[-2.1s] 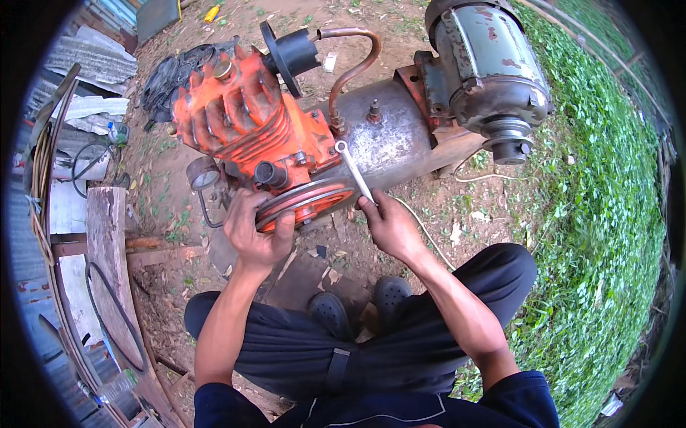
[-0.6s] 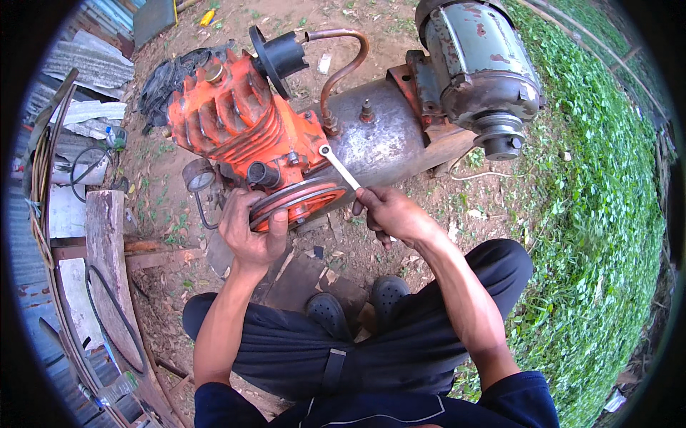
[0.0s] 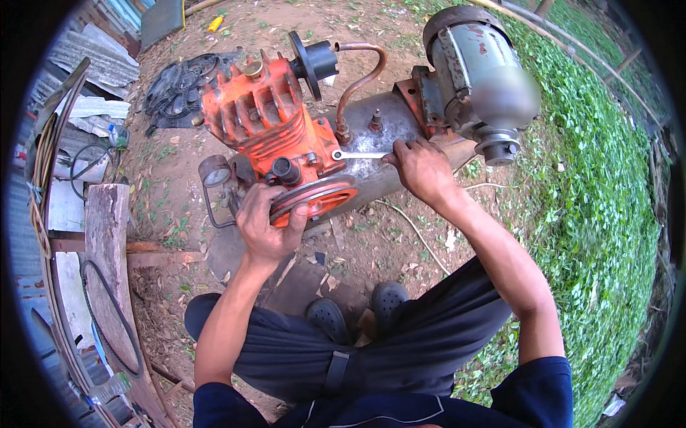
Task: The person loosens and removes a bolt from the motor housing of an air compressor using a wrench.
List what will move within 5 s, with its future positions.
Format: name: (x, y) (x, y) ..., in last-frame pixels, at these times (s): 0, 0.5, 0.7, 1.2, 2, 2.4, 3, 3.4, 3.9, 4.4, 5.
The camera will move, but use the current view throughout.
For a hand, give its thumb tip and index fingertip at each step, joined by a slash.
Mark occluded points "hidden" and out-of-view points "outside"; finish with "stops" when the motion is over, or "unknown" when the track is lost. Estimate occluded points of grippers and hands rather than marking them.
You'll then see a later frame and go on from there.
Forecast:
silver combination wrench: (377, 155) (375, 154) (374, 157) (384, 153) (352, 193) (367, 190) (360, 189) (373, 154) (390, 156) (356, 192) (375, 151)
right hand: (387, 156)/(402, 152) (385, 159)/(393, 152) (384, 161)/(392, 157) (392, 155)/(407, 154) (351, 200)/(353, 215) (365, 185)/(366, 206) (355, 189)/(363, 212) (382, 156)/(396, 154) (399, 167)/(411, 168) (358, 197)/(361, 209) (388, 150)/(393, 140)

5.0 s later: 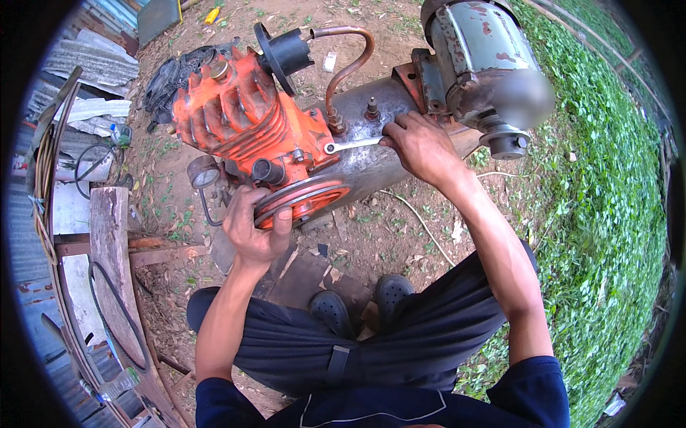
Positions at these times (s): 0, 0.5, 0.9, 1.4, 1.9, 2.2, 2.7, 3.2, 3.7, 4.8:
silver combination wrench: (372, 141) (372, 166) (353, 191) (372, 137) (363, 182) (346, 190) (356, 182) (369, 160) (374, 137) (370, 149)
right hand: (385, 140)/(391, 129) (382, 173)/(393, 175) (351, 192)/(354, 209) (391, 139)/(394, 129) (369, 187)/(379, 189) (346, 196)/(345, 204) (354, 187)/(357, 201) (374, 162)/(389, 158) (394, 139)/(394, 133) (384, 152)/(387, 148)

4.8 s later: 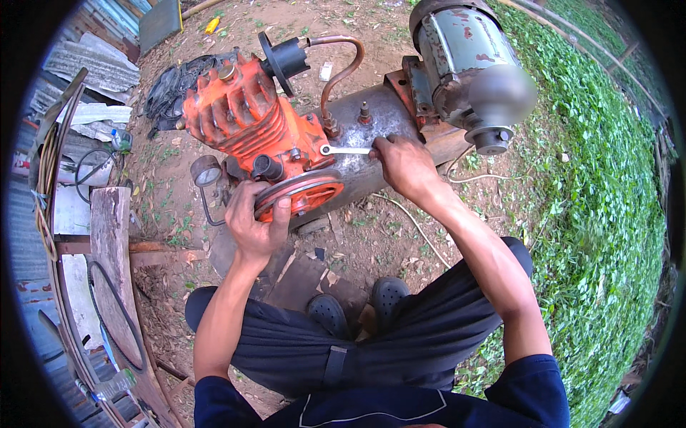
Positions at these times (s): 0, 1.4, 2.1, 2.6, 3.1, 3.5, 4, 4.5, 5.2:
silver combination wrench: (364, 151) (359, 171) (379, 137) (352, 179) (348, 181) (363, 145) (363, 171) (349, 181) (375, 133)
right hand: (378, 154)/(381, 151) (360, 171)/(371, 178) (387, 145)/(401, 146) (356, 182)/(366, 192) (346, 187)/(353, 203) (372, 148)/(380, 140) (366, 176)/(380, 184) (346, 182)/(355, 207) (379, 142)/(396, 143)

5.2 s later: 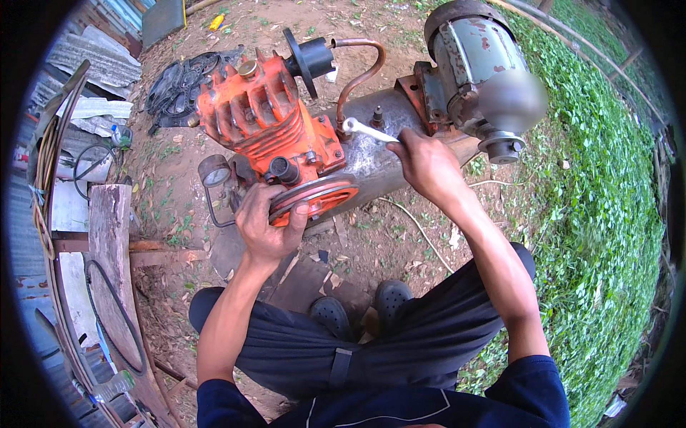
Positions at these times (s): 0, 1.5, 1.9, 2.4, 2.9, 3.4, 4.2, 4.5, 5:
silver combination wrench: (387, 138) (377, 166) (360, 189) (374, 147) (360, 188) (352, 192) (362, 175) (374, 150) (372, 171)
right hand: (391, 148)/(407, 149) (382, 170)/(393, 178) (354, 186)/(361, 212) (381, 150)/(392, 144) (361, 195)/(366, 206) (352, 198)/(355, 214) (364, 179)/(375, 182) (388, 153)/(387, 146) (373, 175)/(378, 182)

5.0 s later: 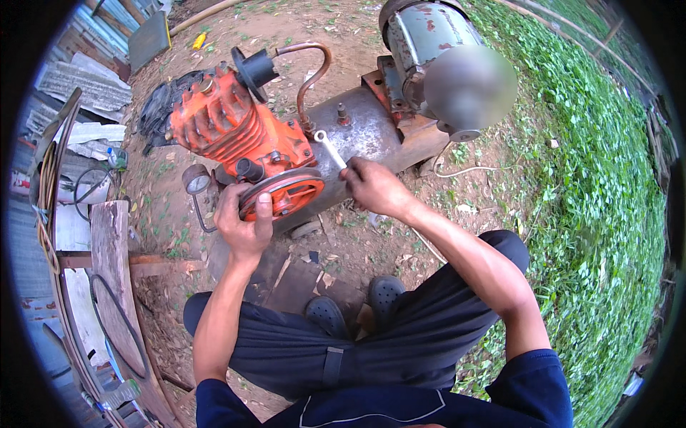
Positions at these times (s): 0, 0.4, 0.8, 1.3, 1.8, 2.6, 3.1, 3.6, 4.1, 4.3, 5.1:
silver combination wrench: (343, 167) (327, 190) (335, 181) (345, 144) (339, 179) (347, 149) (349, 165) (332, 178) (332, 179) (340, 168) (337, 177)
left hand: (266, 193)/(253, 192) (267, 195)/(251, 193) (269, 197)/(252, 193) (274, 191)/(259, 190) (280, 194)/(262, 188) (280, 200)/(260, 193) stops
right hand: (343, 171)/(350, 177) (325, 188)/(327, 199) (329, 181)/(339, 194) (350, 145)/(360, 137) (339, 182)/(349, 192) (351, 148)/(367, 145) (352, 166)/(363, 175) (332, 178)/(337, 198) (330, 180)/(338, 198) (339, 168)/(354, 175) (338, 179)/(348, 188)

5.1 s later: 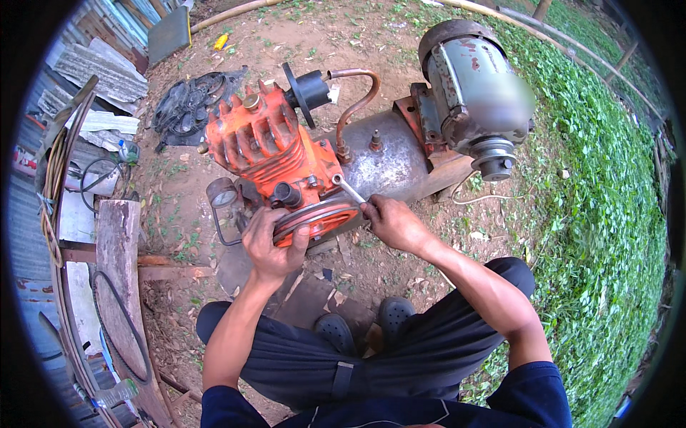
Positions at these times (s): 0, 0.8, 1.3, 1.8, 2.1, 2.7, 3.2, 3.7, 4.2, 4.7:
silver combination wrench: (362, 202) (382, 164) (355, 206) (365, 142) (369, 190) (363, 199) (372, 160) (356, 208) (355, 207) (376, 196)
left hand: (310, 225)/(288, 218) (307, 227)/(284, 218) (305, 230)/(282, 219) (307, 227)/(282, 215) (305, 227)/(282, 215) (304, 229)/(283, 219) (306, 223)/(284, 214) (303, 227)/(283, 217) (304, 228)/(282, 219) (325, 215)/(303, 208)
right hand: (364, 205)/(372, 213) (388, 169)/(399, 173) (355, 209)/(358, 224) (377, 146)/(382, 138) (372, 191)/(383, 194) (361, 202)/(368, 208) (374, 163)/(387, 162) (356, 209)/(359, 226) (351, 209)/(355, 228) (374, 187)/(387, 214)

